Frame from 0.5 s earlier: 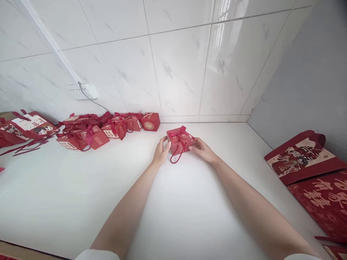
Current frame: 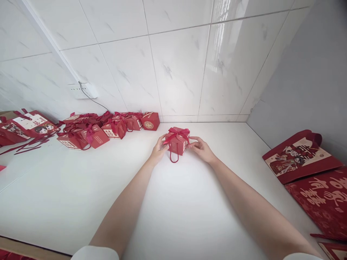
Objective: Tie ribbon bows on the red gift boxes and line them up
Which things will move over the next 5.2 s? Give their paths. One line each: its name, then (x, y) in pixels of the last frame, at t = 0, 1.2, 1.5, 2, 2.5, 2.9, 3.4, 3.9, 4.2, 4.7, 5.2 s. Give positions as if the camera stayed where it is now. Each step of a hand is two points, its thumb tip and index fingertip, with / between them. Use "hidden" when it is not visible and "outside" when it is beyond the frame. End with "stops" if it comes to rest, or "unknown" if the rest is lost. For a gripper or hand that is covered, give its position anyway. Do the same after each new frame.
right hand: (190, 146)/(189, 138) (191, 142)/(192, 146) (191, 144)/(190, 140) (189, 149)/(186, 138) (189, 146)/(188, 135) (188, 148)/(188, 135) (191, 143)/(190, 140) (192, 140)/(184, 147) (195, 137)/(190, 151) (194, 139)/(187, 151) (196, 138)/(191, 147)

